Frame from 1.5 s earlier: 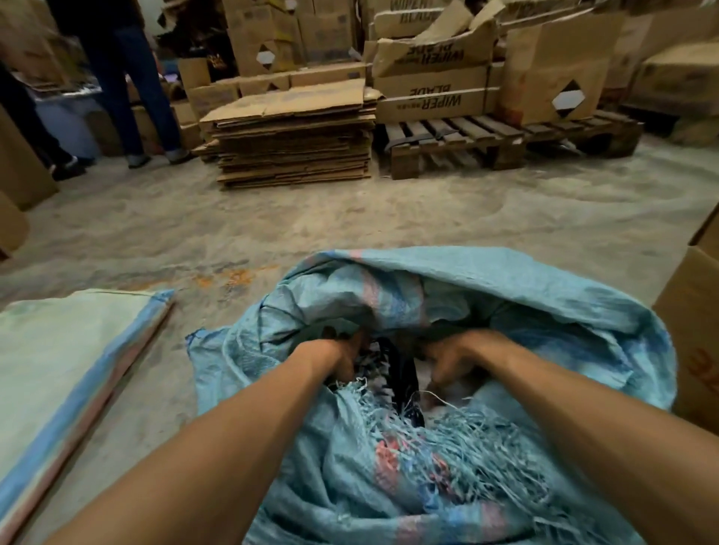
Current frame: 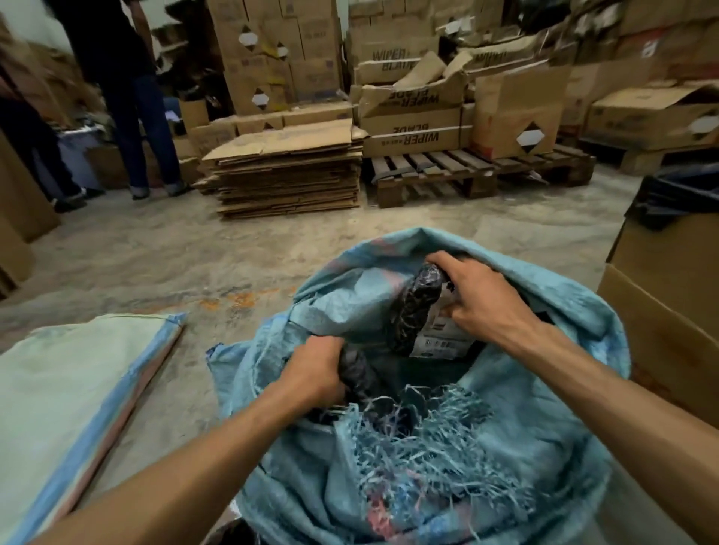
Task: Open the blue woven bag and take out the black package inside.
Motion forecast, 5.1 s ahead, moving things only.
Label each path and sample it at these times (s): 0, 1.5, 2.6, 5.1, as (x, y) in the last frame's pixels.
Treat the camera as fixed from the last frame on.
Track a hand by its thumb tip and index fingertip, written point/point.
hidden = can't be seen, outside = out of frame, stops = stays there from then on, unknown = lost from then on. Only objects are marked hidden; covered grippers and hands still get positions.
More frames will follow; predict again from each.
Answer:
flat black package with mottled white patches: (357, 376) outside outside outside
flat black package with shipping label: (433, 317) outside outside outside
left hand: (340, 382)/(343, 362) outside/(281, 523) outside (320, 364)/(317, 356)
right hand: (449, 307)/(424, 254) outside/(484, 479) outside (440, 417)/(406, 398)

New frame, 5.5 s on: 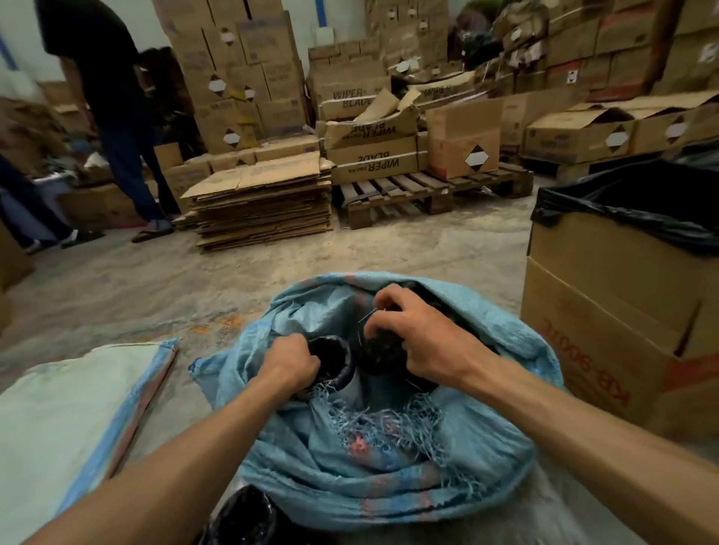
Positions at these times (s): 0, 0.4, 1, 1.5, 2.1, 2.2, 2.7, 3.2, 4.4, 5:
blue woven bag: (382, 405) (382, 405) (382, 405) (382, 405) (382, 405) (382, 405) (382, 405) (382, 405) (398, 413) (381, 403)
black cylindrical package with white wrap: (335, 371) (268, 382) outside outside outside outside stops
tall black cylindrical package: (388, 346) (347, 339) outside outside outside stops
left hand: (304, 356)/(300, 362) (224, 348)/(225, 363) outside outside outside outside (208, 457)/(223, 458) (354, 415)/(320, 440) (322, 395)/(326, 415) (335, 373)/(332, 341)
right hand: (411, 346)/(371, 335) (379, 340)/(327, 329) (190, 507)/outside outside outside outside (294, 419)/(270, 432) (388, 428)/(371, 421) (392, 398)/(394, 414) (404, 350)/(390, 341)

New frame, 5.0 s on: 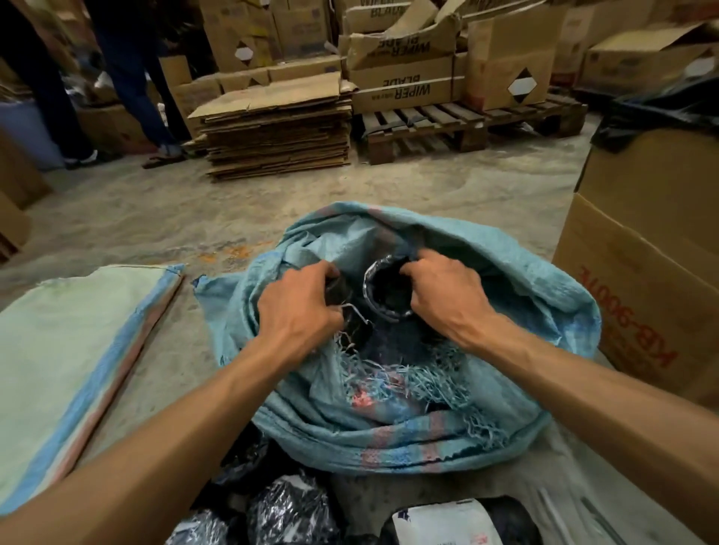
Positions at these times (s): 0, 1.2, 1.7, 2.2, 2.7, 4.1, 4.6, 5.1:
blue woven bag: (404, 348) (404, 348) (404, 348) (404, 348) (404, 348) (417, 361) (440, 361) (443, 351)
short black cylindrical package: (339, 306) outside outside outside outside hidden hidden hidden
black cylindrical package with printed label: (393, 294) outside outside outside outside hidden hidden hidden
left hand: (338, 305)/(337, 270) outside outside outside outside (350, 337)/(308, 299) (387, 333)/(375, 317) (398, 384)/(380, 321)
right hand: (419, 286)/(403, 276) outside outside outside (105, 537)/(105, 507) (494, 368)/(472, 343) (435, 357)/(438, 307) (475, 361)/(464, 350)

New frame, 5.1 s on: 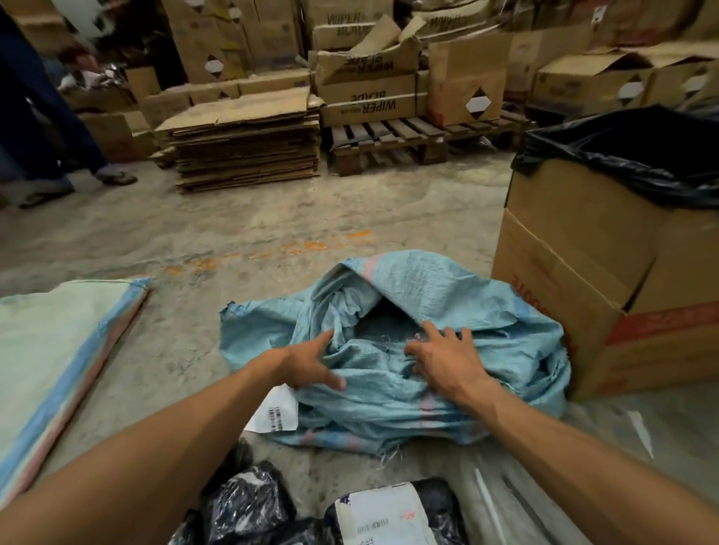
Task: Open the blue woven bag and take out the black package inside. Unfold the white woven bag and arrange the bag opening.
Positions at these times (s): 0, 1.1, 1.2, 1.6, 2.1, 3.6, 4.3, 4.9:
blue woven bag: (399, 354) (392, 325) stops
white woven bag with stripes: (58, 365) (58, 365) (58, 365) (58, 365) (66, 376) (1, 406) (59, 406) (1, 457)
left hand: (346, 384)/(333, 328) outside outside outside outside outside outside outside
right hand: (416, 361)/(408, 351) outside outside outside outside outside outside outside

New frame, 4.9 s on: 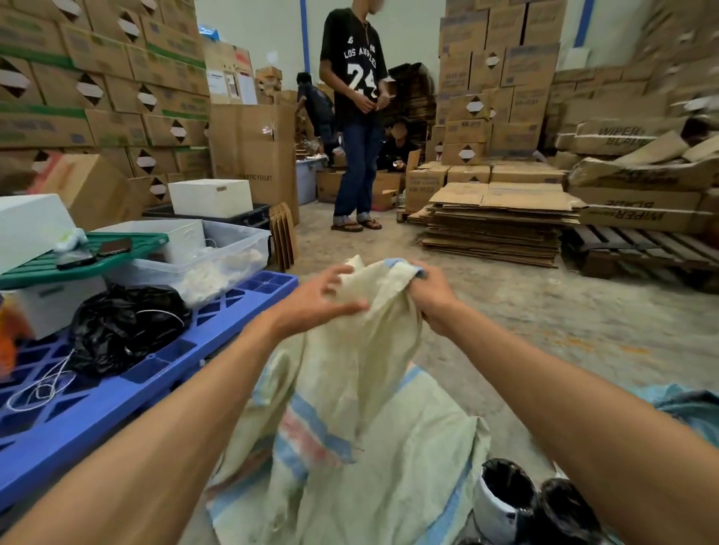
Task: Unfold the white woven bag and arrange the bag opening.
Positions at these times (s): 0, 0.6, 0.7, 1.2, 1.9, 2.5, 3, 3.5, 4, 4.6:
white woven bag with stripes: (348, 416) (345, 407) (347, 405) (343, 395) (318, 302) (335, 333) (353, 365) (358, 368) (381, 343) (383, 359)
left hand: (369, 300)/(353, 275) (362, 306)/(358, 279) (344, 281)/(342, 277) (316, 325)/(335, 275) (198, 147)/(192, 118) (240, 222)/(243, 220) (249, 307)/(262, 260) (264, 245)/(245, 242) (258, 160)/(267, 175) (279, 247)/(286, 237)
right hand: (394, 277)/(384, 274) (402, 288)/(390, 286) (388, 285)/(384, 282) (401, 267)/(394, 279) (441, 186)/(438, 184) (461, 225)/(448, 218) (474, 263)/(470, 248) (504, 293)/(492, 286) (504, 262)/(502, 255) (497, 261)/(489, 253)

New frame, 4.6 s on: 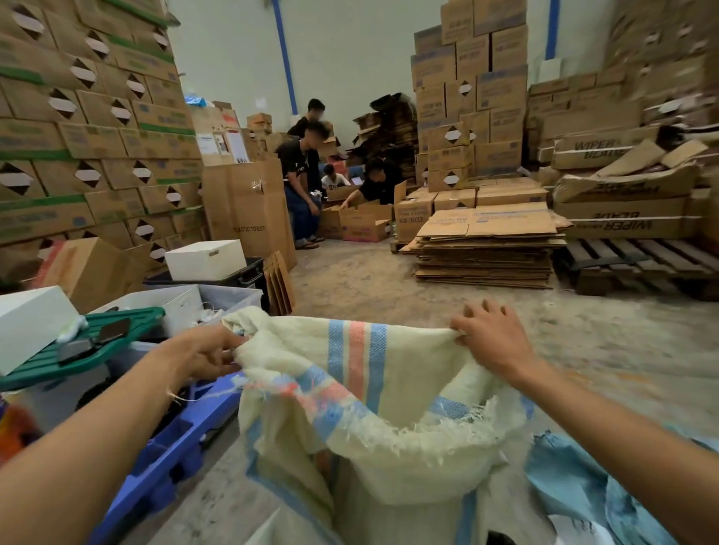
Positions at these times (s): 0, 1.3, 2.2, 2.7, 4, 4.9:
white woven bag with stripes: (371, 427) (356, 402) (341, 381) (346, 396) (358, 418) (355, 440)
left hand: (247, 352)/(253, 339) (217, 308)/(223, 308) (235, 358)/(239, 355) (170, 314)/(218, 311) (222, 408)/(217, 418) (221, 387)/(224, 376)
right hand: (458, 338)/(450, 329) (470, 322)/(455, 318) (484, 321)/(468, 319) (458, 347)/(457, 361) (515, 348)/(507, 360) (482, 359)/(492, 365)

